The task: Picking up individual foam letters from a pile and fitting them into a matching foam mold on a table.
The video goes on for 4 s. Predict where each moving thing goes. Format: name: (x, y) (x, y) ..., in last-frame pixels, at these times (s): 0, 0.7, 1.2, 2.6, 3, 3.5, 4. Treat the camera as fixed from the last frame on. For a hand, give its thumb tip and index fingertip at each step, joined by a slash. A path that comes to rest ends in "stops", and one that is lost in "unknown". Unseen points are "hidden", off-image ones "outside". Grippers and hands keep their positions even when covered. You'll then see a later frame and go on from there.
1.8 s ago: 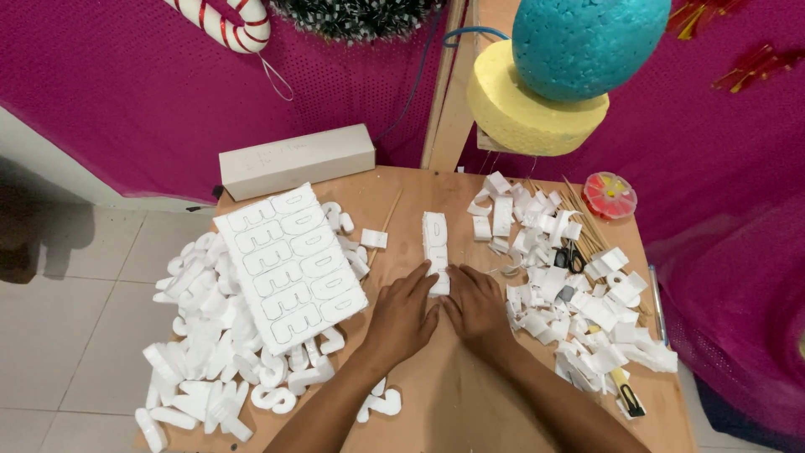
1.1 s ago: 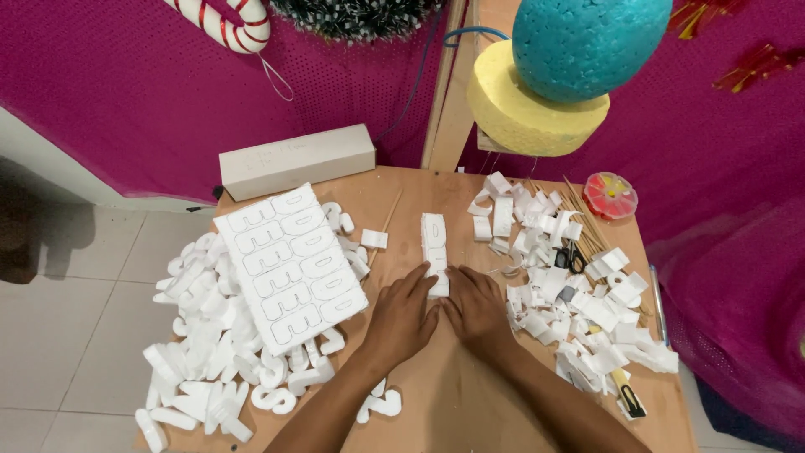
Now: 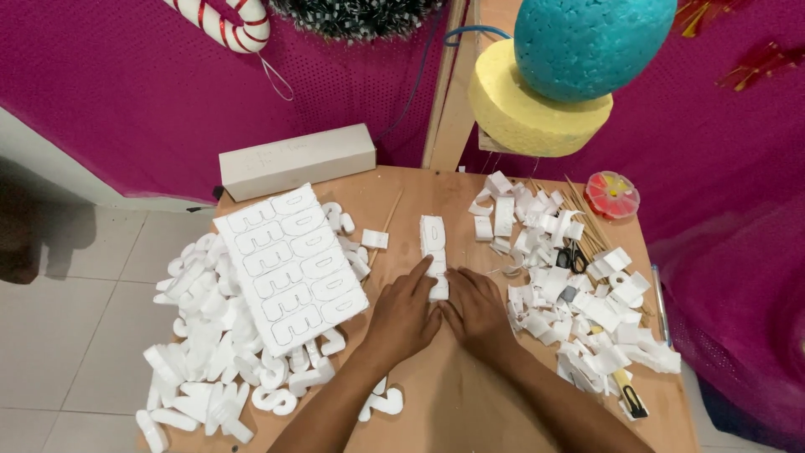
white foam strip with letter outlines: (435, 258) (436, 259) (435, 259) (425, 279) (434, 272) (447, 297) (440, 308)
left hand: (434, 311)/(434, 283) (433, 311)/(435, 281) (433, 313)/(434, 283) (430, 325)/(428, 295) (435, 323)/(439, 297) (431, 304)/(409, 267) (425, 295)/(408, 268)
right hand: (443, 302)/(447, 274) (442, 303)/(447, 275) (443, 304)/(446, 276) (439, 326)/(439, 296) (443, 313)/(447, 289) (471, 328)/(475, 310) (463, 335)/(470, 326)

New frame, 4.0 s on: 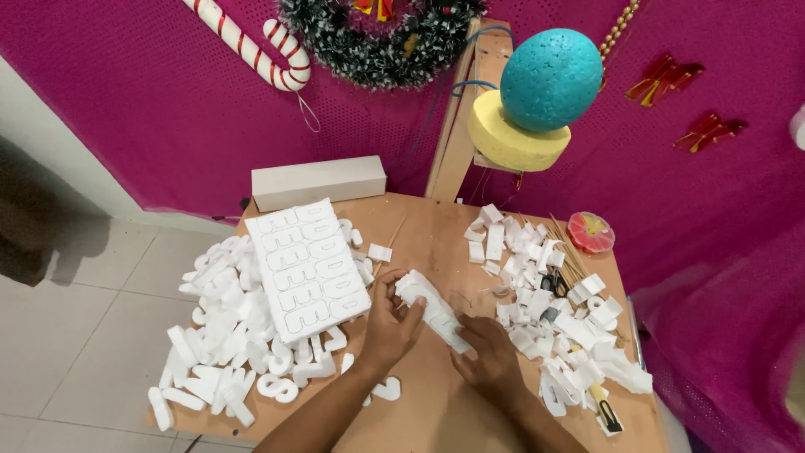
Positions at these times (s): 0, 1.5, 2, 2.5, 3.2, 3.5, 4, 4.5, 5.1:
white foam strip with letter outlines: (435, 313) (438, 330) (464, 334) (542, 319) (510, 346) (500, 344) (495, 341) (496, 357) (520, 338)
white foam letter D: hidden (405, 292) (406, 285) (411, 299) (447, 357) (448, 357) (450, 354) (457, 374) (452, 370)
left hand: (422, 299)/(409, 276) (409, 296)/(410, 271) (388, 289)/(404, 263) (402, 284)/(412, 274) (456, 356)/(462, 342) (458, 355)/(467, 336) (467, 354)/(472, 327) (469, 379)/(485, 349) (465, 379)/(484, 354)
right hand: (454, 342)/(461, 331) (452, 348)/(455, 341) (466, 355)/(482, 339) (552, 346)/(565, 321) (515, 366)/(522, 338) (506, 367)/(515, 340) (489, 356)/(512, 340) (498, 374)/(491, 333) (520, 354)/(512, 321)

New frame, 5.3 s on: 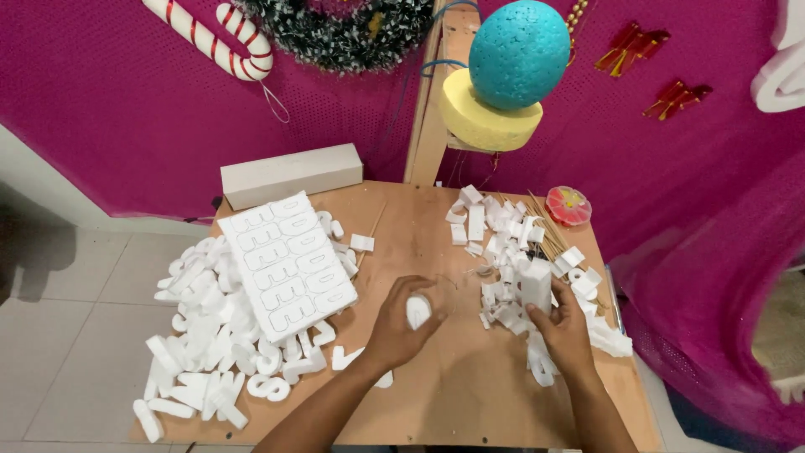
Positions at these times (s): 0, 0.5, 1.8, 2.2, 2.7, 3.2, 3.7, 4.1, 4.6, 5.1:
white foam strip with letter outlines: (536, 287) (468, 319) (403, 345) stops
white foam letter D: (418, 311) (403, 296) (402, 269) (402, 264) (401, 260) (402, 259) (400, 262) (419, 273) (418, 266) (419, 262)
left hand: (443, 312)/(433, 286) (396, 295)/(400, 276) (402, 278)/(394, 250) (399, 285)/(392, 249) (404, 278)/(386, 245) (397, 277)/(390, 240) (411, 276)/(390, 245) (412, 289)/(421, 263) (411, 282)/(410, 258) (413, 276)/(409, 255)
right hand: (529, 306)/(540, 275) (466, 338)/(475, 299) (441, 301)/(439, 288) (443, 286)/(450, 265) (445, 280)/(453, 257) (444, 283)/(447, 261) (442, 282)/(447, 262) (443, 281)/(444, 263) (421, 281)/(434, 260) (426, 278)/(435, 255)

